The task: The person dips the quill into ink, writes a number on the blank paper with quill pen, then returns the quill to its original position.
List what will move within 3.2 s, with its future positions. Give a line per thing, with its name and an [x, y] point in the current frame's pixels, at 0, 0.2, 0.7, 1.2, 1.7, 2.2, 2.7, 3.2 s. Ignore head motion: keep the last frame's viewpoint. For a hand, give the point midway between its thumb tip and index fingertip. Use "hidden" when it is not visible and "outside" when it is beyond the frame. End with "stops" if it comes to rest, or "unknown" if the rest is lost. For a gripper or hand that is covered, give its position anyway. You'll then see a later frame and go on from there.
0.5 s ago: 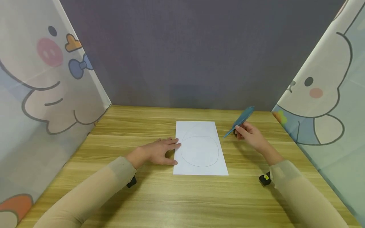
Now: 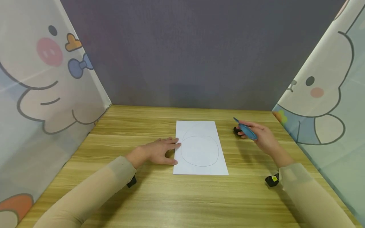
blue feather quill pen: [245, 129] [248, 132] [261, 141] [260, 146] [259, 148] [259, 147] [259, 147] hidden
right hand: [245, 125] [252, 125] [262, 136] [260, 142] [258, 145] [258, 144] [259, 137] [239, 138]

